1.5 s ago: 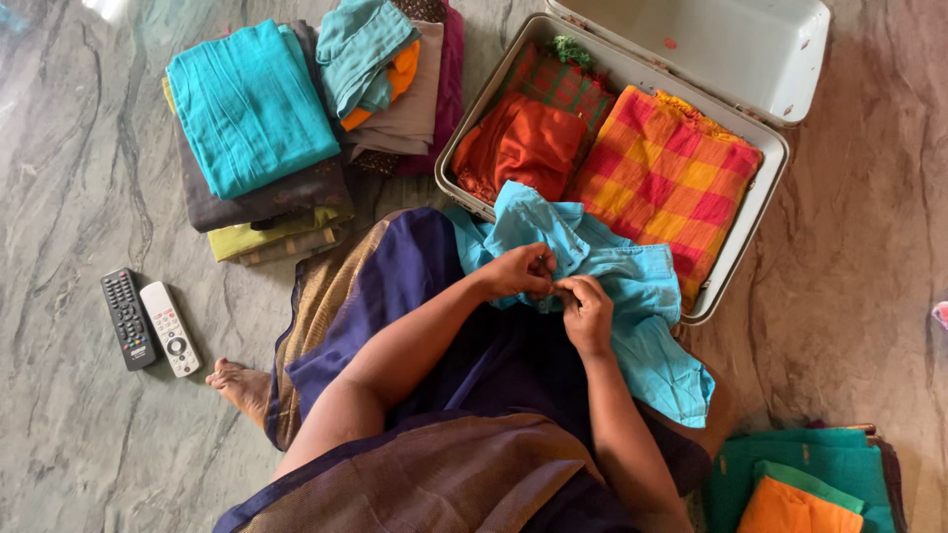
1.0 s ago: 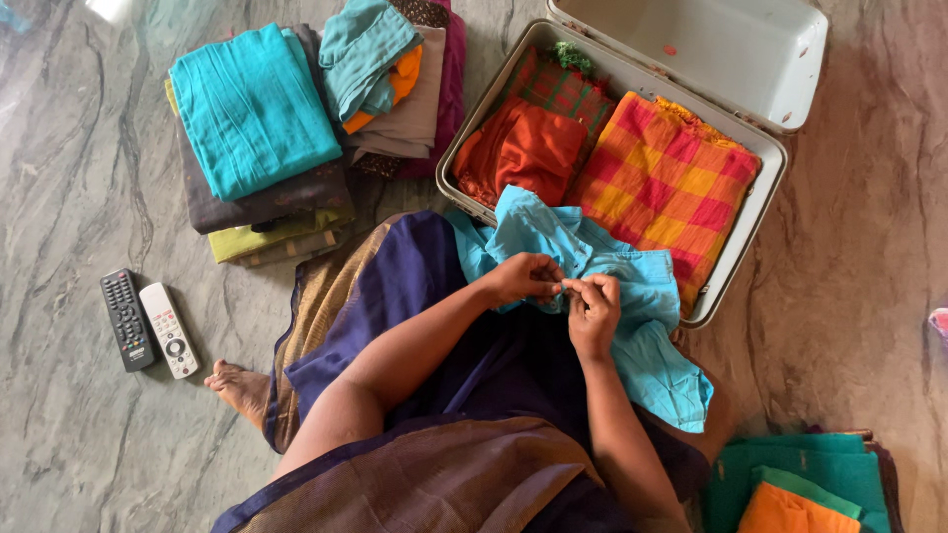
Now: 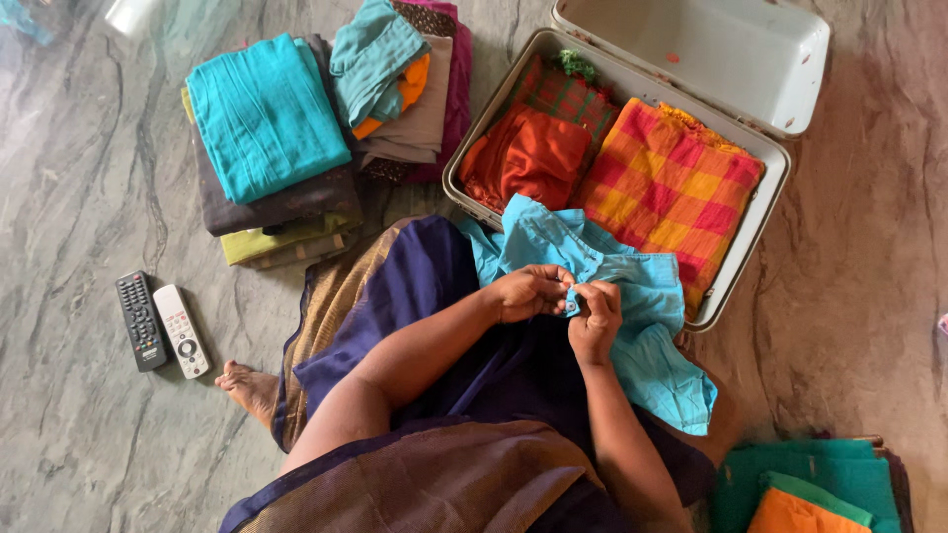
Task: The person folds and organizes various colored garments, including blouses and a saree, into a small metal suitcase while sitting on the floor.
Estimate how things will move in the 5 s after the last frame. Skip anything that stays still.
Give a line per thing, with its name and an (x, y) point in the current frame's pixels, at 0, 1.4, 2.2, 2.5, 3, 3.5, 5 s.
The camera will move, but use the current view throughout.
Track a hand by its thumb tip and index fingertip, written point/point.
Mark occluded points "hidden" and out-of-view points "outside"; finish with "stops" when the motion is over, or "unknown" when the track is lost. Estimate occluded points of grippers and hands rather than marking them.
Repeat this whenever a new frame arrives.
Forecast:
light blue buttoned blouse: (598, 272) (593, 278) (593, 268) (589, 277) (581, 272) (588, 267) (585, 256)
left hand: (566, 283)/(570, 284) (561, 282)/(562, 261) (541, 272)/(545, 249) (544, 267)/(547, 252) (552, 263)/(556, 260) (555, 266)/(559, 263) (551, 285)/(556, 268)
right hand: (582, 295)/(577, 287) (577, 293)/(579, 292) (578, 286)/(587, 277) (600, 277)/(612, 278) (576, 281)/(599, 258) (566, 281)/(559, 272) (564, 290)/(567, 283)

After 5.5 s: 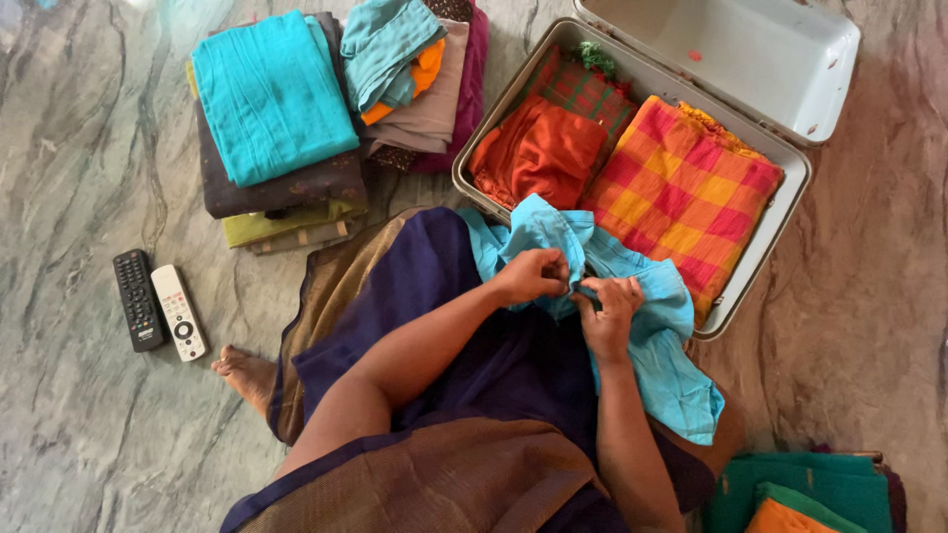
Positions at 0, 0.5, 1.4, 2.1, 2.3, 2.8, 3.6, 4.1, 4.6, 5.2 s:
right hand: (570, 294)/(582, 287) (571, 293)/(575, 287) (575, 289)/(581, 284) (570, 290)/(578, 285) (567, 294)/(576, 290) (573, 298)/(563, 277) (575, 298)/(575, 296) (591, 297)/(582, 289) (594, 296)/(588, 289) (586, 293)/(579, 287)

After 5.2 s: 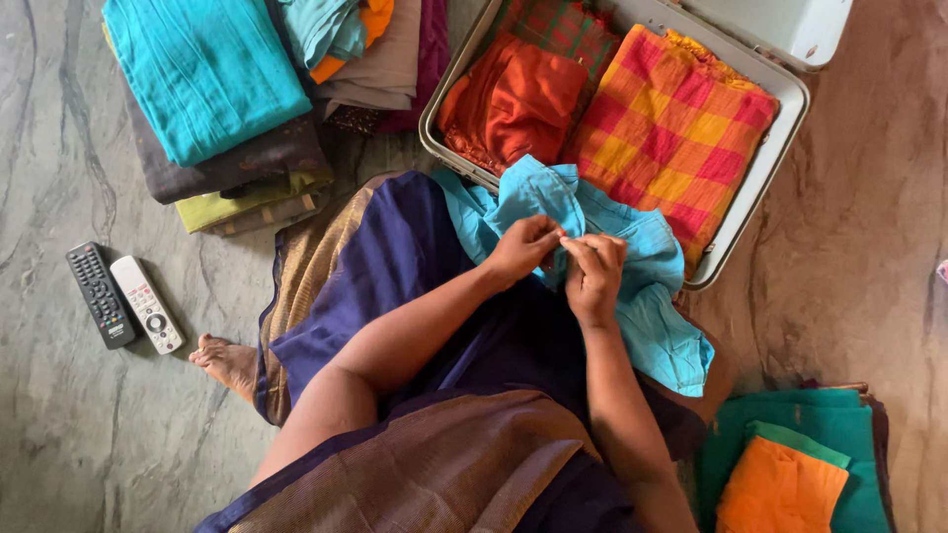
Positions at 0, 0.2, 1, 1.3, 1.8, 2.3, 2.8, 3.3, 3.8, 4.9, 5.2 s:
left hand: (564, 230)/(563, 237) (564, 240)/(561, 251) (549, 226)/(558, 219) (547, 241)/(563, 236) (548, 246)/(559, 235) (553, 252)/(560, 239) (556, 254)/(560, 238) (551, 257)/(558, 239) (562, 254)/(575, 244) (556, 225)/(559, 224) (557, 226)/(561, 223)
right hand: (571, 248)/(563, 242) (569, 253)/(562, 254) (569, 255)/(577, 246) (576, 256)/(578, 254) (571, 251)/(581, 238) (566, 251)/(569, 243) (569, 248)/(569, 242) (571, 252)/(571, 249) (562, 255)/(575, 255) (570, 245)/(578, 241) (572, 242)/(577, 237)

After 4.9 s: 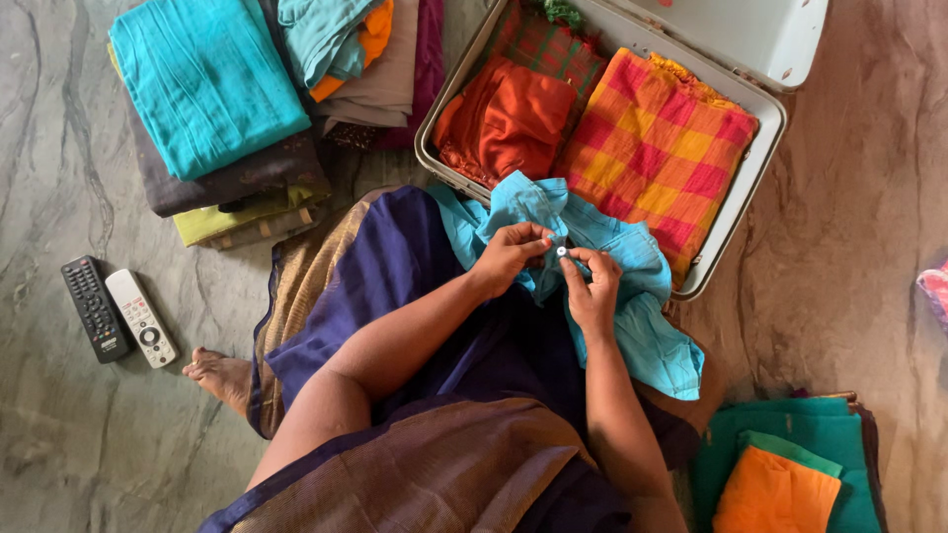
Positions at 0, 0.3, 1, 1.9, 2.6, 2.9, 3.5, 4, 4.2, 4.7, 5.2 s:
left hand: (548, 240)/(552, 239) (550, 241)/(553, 238) (559, 261)/(562, 242) (558, 257)/(556, 235) (558, 255)/(560, 247) (556, 260)/(563, 253) (568, 267)/(574, 257) (570, 271)/(568, 257) (573, 277)/(564, 258) (576, 271)/(570, 261) (561, 271)/(578, 254)
right hand: (562, 258)/(570, 255) (565, 255)/(569, 250) (571, 253)/(572, 256) (565, 255)/(569, 250) (571, 254)/(576, 251) (566, 255)/(570, 253) (578, 259)/(575, 258) (576, 256)/(573, 259) (585, 254)/(576, 257) (590, 249)/(583, 256) (579, 253)/(576, 255)

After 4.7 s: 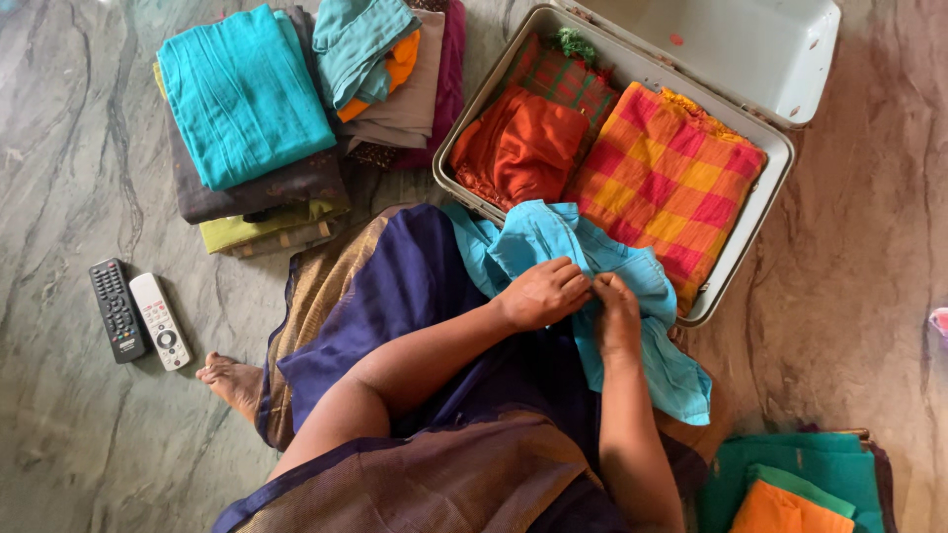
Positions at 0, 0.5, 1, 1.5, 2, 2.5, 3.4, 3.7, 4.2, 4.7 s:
light blue buttoned blouse: (588, 264) (588, 261) (589, 263) (588, 264) (586, 266) (588, 280) (604, 245) (560, 254) (519, 223) (483, 413)
left hand: (587, 299)/(581, 288) (572, 298)/(590, 283) (561, 285)/(574, 273) (564, 294)/(571, 289) (562, 286)/(570, 274) (564, 267)/(570, 238) (472, 233)/(489, 213) (423, 152)/(441, 129) (332, 128)/(340, 108) (241, 159)/(262, 144)
right hand: (600, 279)/(594, 287) (590, 283)/(587, 284) (577, 288)/(588, 278) (577, 283)/(578, 288) (574, 284)/(577, 292) (622, 274)/(623, 266) (684, 362)/(686, 359) (695, 355)/(719, 331) (694, 338)/(696, 321) unknown

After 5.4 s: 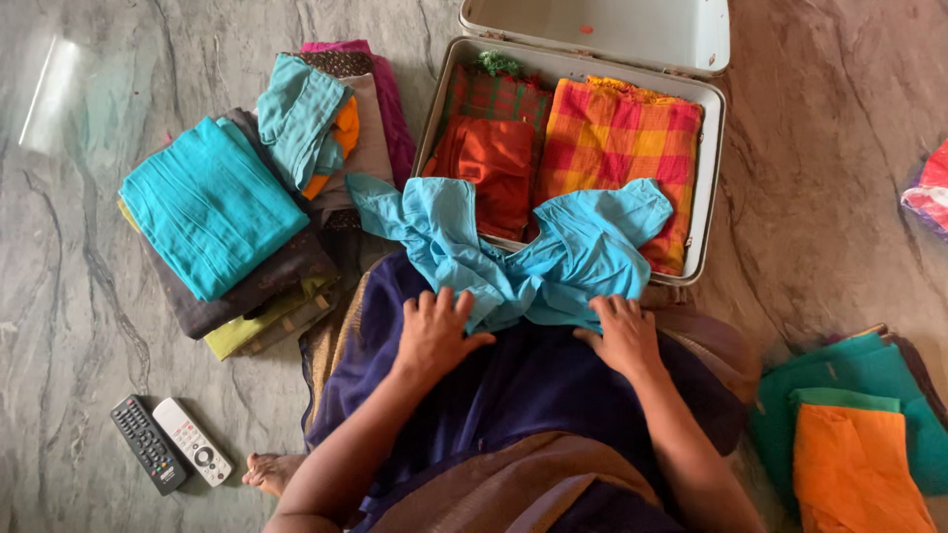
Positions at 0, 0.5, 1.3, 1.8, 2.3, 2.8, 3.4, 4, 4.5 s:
light blue buttoned blouse: (518, 269) (511, 294) (515, 311) (540, 318) (654, 80) (634, 226) (610, 97) (542, 310) (568, 388)
left hand: (491, 342)/(465, 294) (404, 314)/(411, 290) (369, 358)/(377, 337) (417, 369)/(413, 355) (399, 133)/(353, 97) (412, 117)/(373, 71) (419, 123)/(393, 96) (404, 352)/(392, 341) (464, 320)/(475, 320)
right hand: (581, 336)/(594, 305) (600, 360)/(582, 347) (656, 349)/(648, 339) (701, 306)/(721, 290) outside/(934, 142) outside (850, 188)/(869, 182) (678, 378)/(699, 385) (721, 413)/(697, 375)

